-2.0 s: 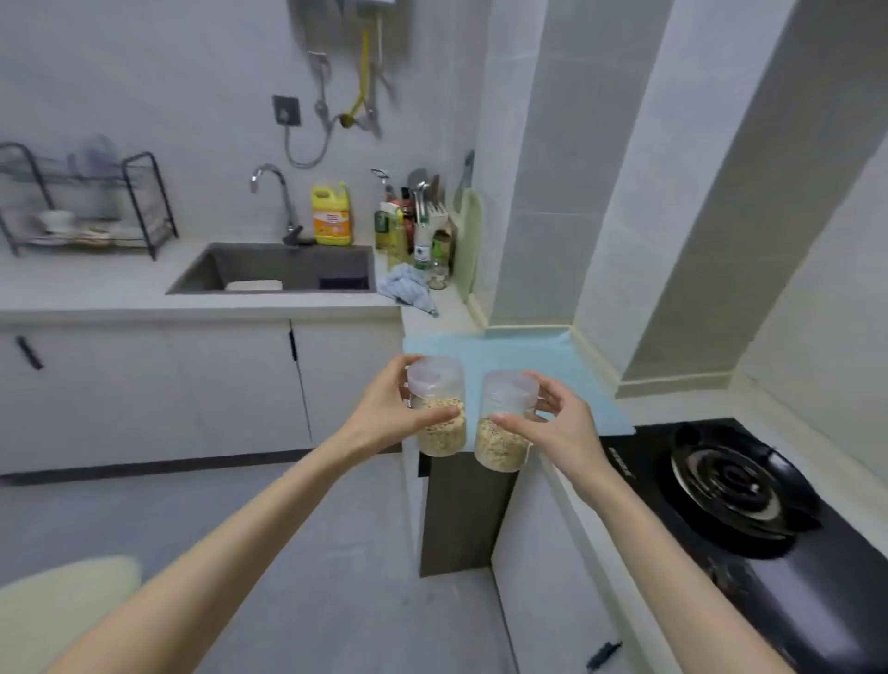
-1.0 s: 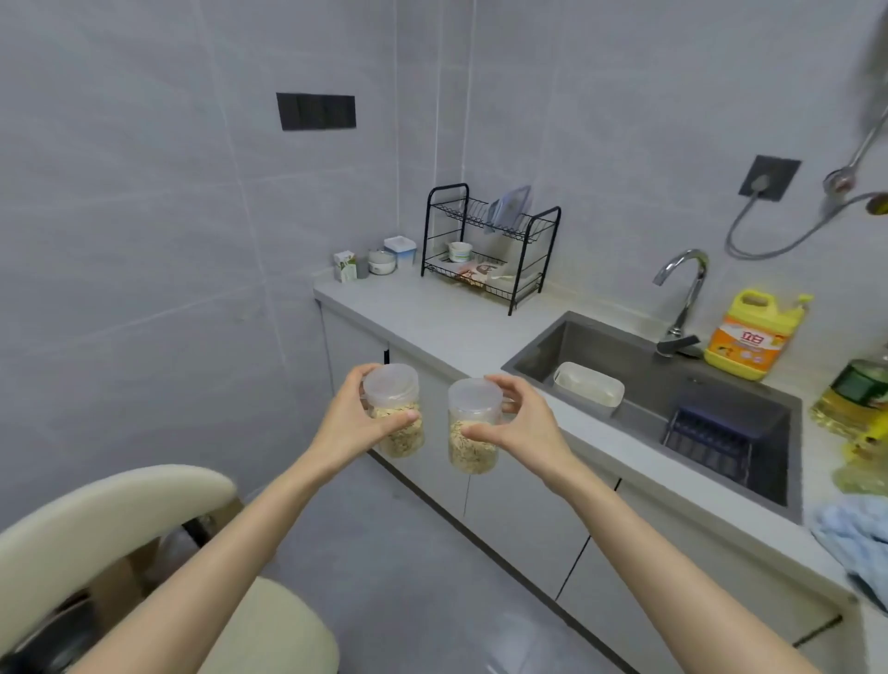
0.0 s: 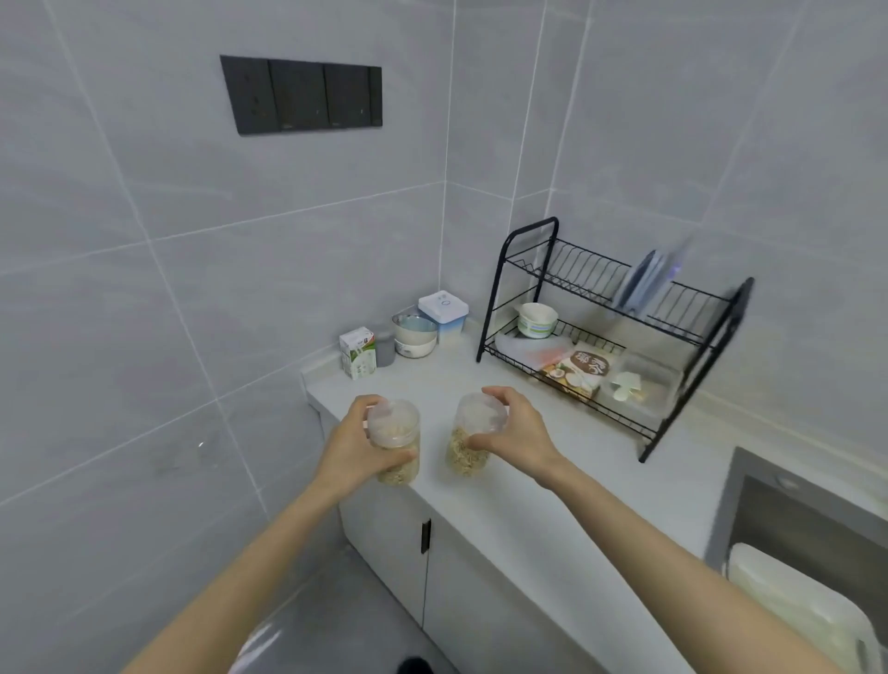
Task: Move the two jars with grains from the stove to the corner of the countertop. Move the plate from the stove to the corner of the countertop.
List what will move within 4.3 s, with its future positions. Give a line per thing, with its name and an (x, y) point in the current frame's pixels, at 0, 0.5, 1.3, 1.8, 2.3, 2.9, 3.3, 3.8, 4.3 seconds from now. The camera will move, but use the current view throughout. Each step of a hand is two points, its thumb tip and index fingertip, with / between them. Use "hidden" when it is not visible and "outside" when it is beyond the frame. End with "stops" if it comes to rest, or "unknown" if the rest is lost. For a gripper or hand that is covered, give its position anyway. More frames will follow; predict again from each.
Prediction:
clear lidded jar of grains: (395, 441) (423, 363) (460, 342) (450, 339) stops
clear lidded jar of grains: (475, 434) (460, 354) (478, 327) (475, 329) (475, 329) hidden hidden hidden hidden
left hand: (423, 457)/(389, 403) (423, 368)/(422, 333) (451, 337)/(459, 316) (474, 330)/(484, 322) (658, 473)/(684, 463) unknown
right hand: (464, 441)/(484, 391) (448, 346)/(461, 317) (477, 327)/(470, 314) (508, 338)/(512, 325) (741, 578)/(753, 546) unknown

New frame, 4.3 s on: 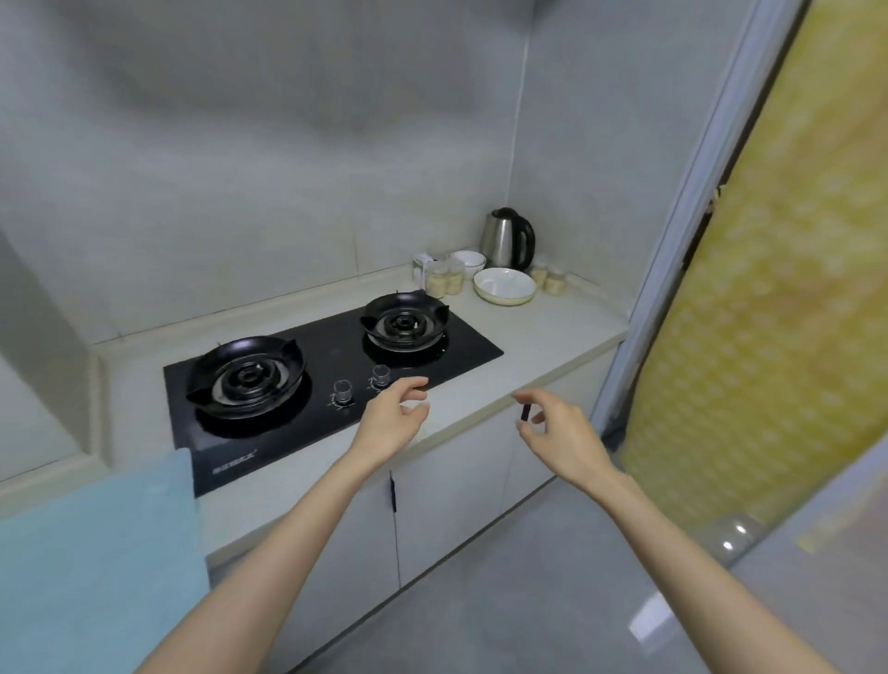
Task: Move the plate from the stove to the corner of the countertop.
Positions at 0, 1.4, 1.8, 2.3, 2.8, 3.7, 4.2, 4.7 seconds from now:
white plate with green marks and yellow rim: (504, 286) (504, 286) (505, 284) (504, 279) (458, 283) outside hidden hidden
left hand: (425, 402)/(428, 378) (492, 290)/(491, 300) (496, 292)/(492, 291) (504, 291)/(488, 293) (477, 308)/(455, 315) outside unknown
right hand: (519, 420)/(511, 391) (538, 297)/(536, 296) (530, 296)/(527, 292) (530, 288)/(525, 284) (483, 284)/(468, 277) outside unknown

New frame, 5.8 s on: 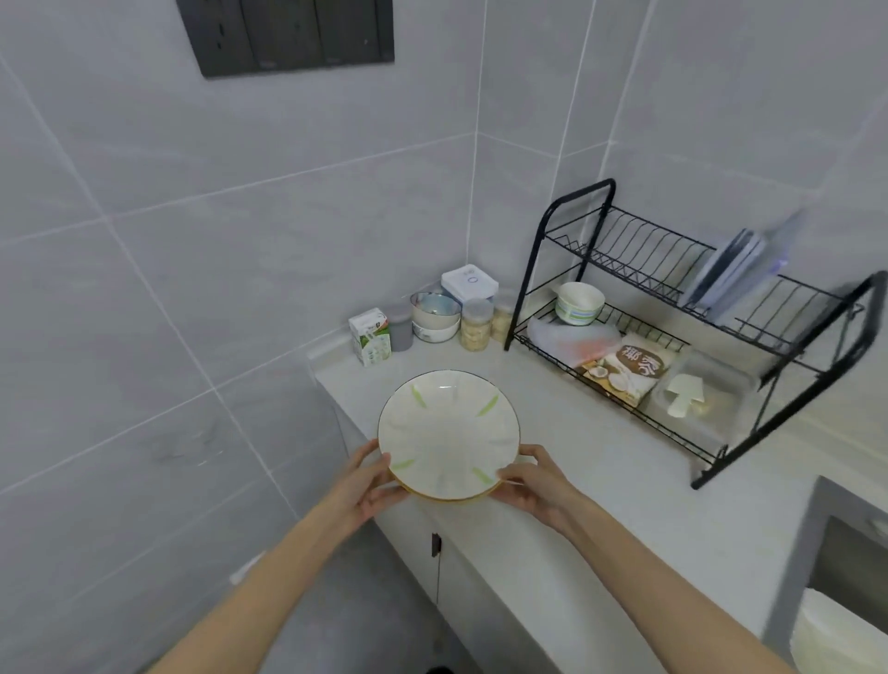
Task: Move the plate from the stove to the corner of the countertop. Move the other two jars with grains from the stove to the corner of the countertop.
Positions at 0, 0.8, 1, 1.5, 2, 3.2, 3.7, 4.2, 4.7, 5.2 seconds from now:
white plate with green marks and yellow rim: (448, 435) (424, 381) stops
left hand: (396, 460)/(388, 445) (379, 384)/(377, 377) (379, 387)/(378, 386) (454, 425)/(466, 427) outside unknown
right hand: (496, 478)/(505, 454) (446, 408)/(460, 395) (450, 400)/(454, 393) (534, 478)/(537, 467) outside unknown

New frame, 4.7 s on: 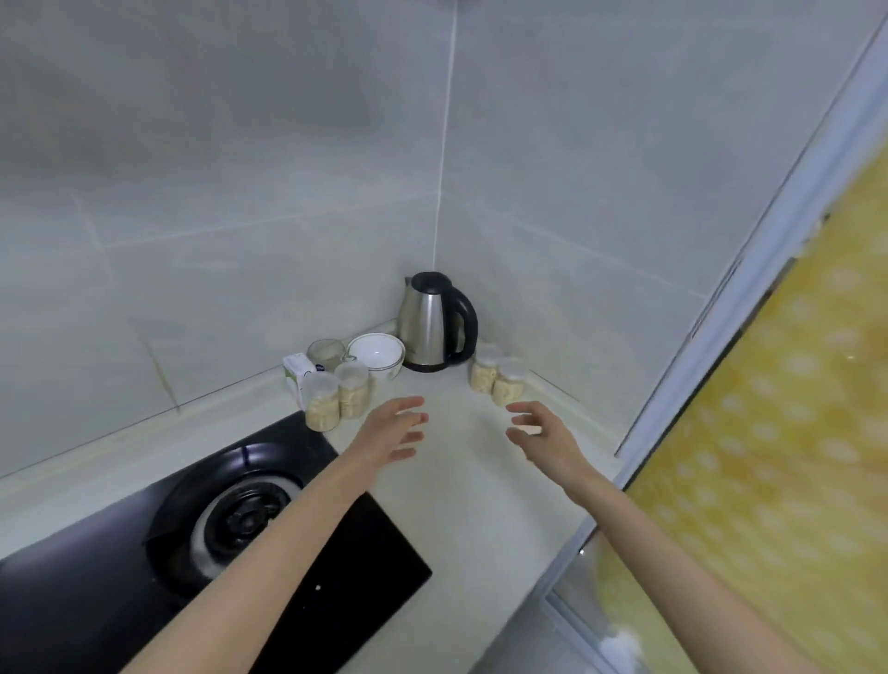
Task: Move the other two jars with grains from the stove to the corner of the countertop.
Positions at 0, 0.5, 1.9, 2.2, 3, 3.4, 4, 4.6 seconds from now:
clear lidded jar of grains: (486, 367) (486, 367) (438, 381) (376, 411) hidden hidden hidden hidden
clear lidded jar of grains: (509, 381) (508, 375) (475, 374) (408, 388) hidden hidden hidden hidden
left hand: (421, 414)/(427, 399) (445, 362)/(449, 349) (464, 379)/(432, 359) (400, 401)/(356, 383) unknown
right hand: (509, 427)/(506, 409) (493, 368)/(500, 346) (478, 377)/(475, 348) (411, 395)/(392, 357) unknown

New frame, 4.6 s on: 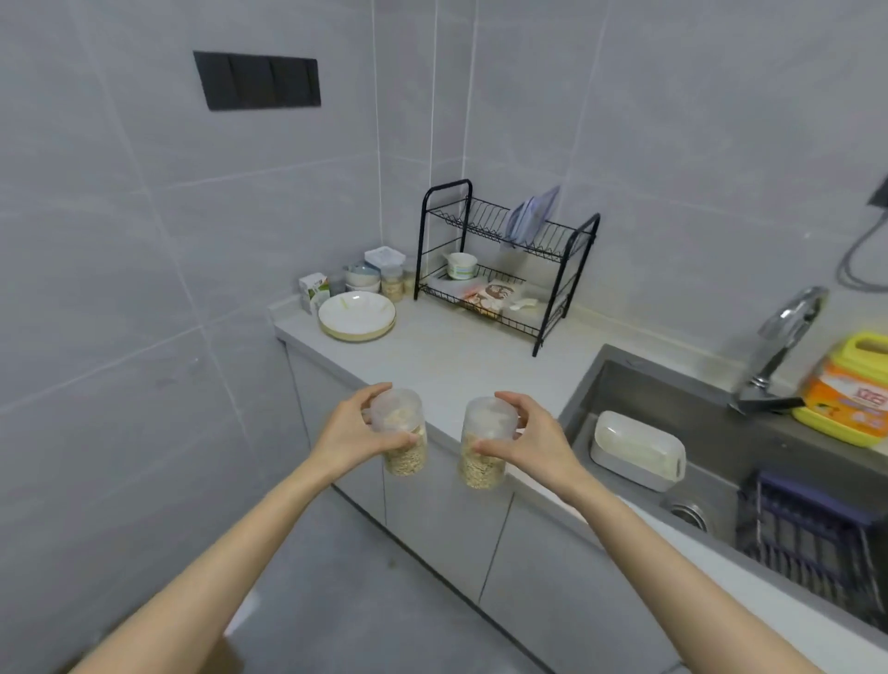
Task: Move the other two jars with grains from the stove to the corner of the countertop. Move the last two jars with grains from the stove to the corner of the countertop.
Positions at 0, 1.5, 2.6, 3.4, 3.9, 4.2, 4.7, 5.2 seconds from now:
clear lidded jar of grains: (400, 431) (405, 289) (400, 294) stops
clear lidded jar of grains: (487, 442) (422, 294) (420, 301) stops
left hand: (418, 439)/(394, 384) (403, 288)/(411, 276) (492, 281)/(510, 276) outside unknown
right hand: (472, 445)/(495, 392) (415, 297)/(429, 281) (509, 320)/(521, 309) outside unknown

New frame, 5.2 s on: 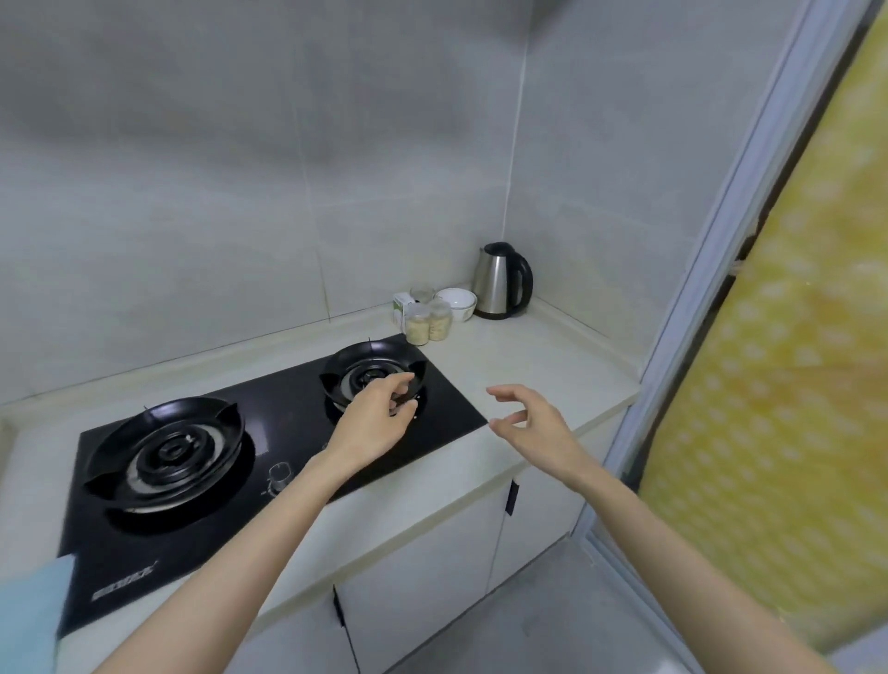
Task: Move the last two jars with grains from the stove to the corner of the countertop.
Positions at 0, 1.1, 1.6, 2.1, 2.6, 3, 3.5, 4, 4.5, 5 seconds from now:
clear lidded jar of grains: (418, 324) (421, 313) (417, 322) (412, 303) (330, 366) outside hidden hidden hidden hidden
clear lidded jar of grains: (438, 320) (440, 310) (433, 321) (435, 310) (350, 345) outside hidden hidden hidden hidden
left hand: (414, 400)/(412, 370) (426, 313)/(411, 295) (430, 320)/(414, 302) (428, 301)/(401, 282) (364, 353)/(307, 333) outside unknown
right hand: (491, 418)/(488, 388) (450, 310)/(438, 297) (439, 318)/(426, 304) (442, 305)/(428, 290) (366, 338)/(331, 309) outside unknown

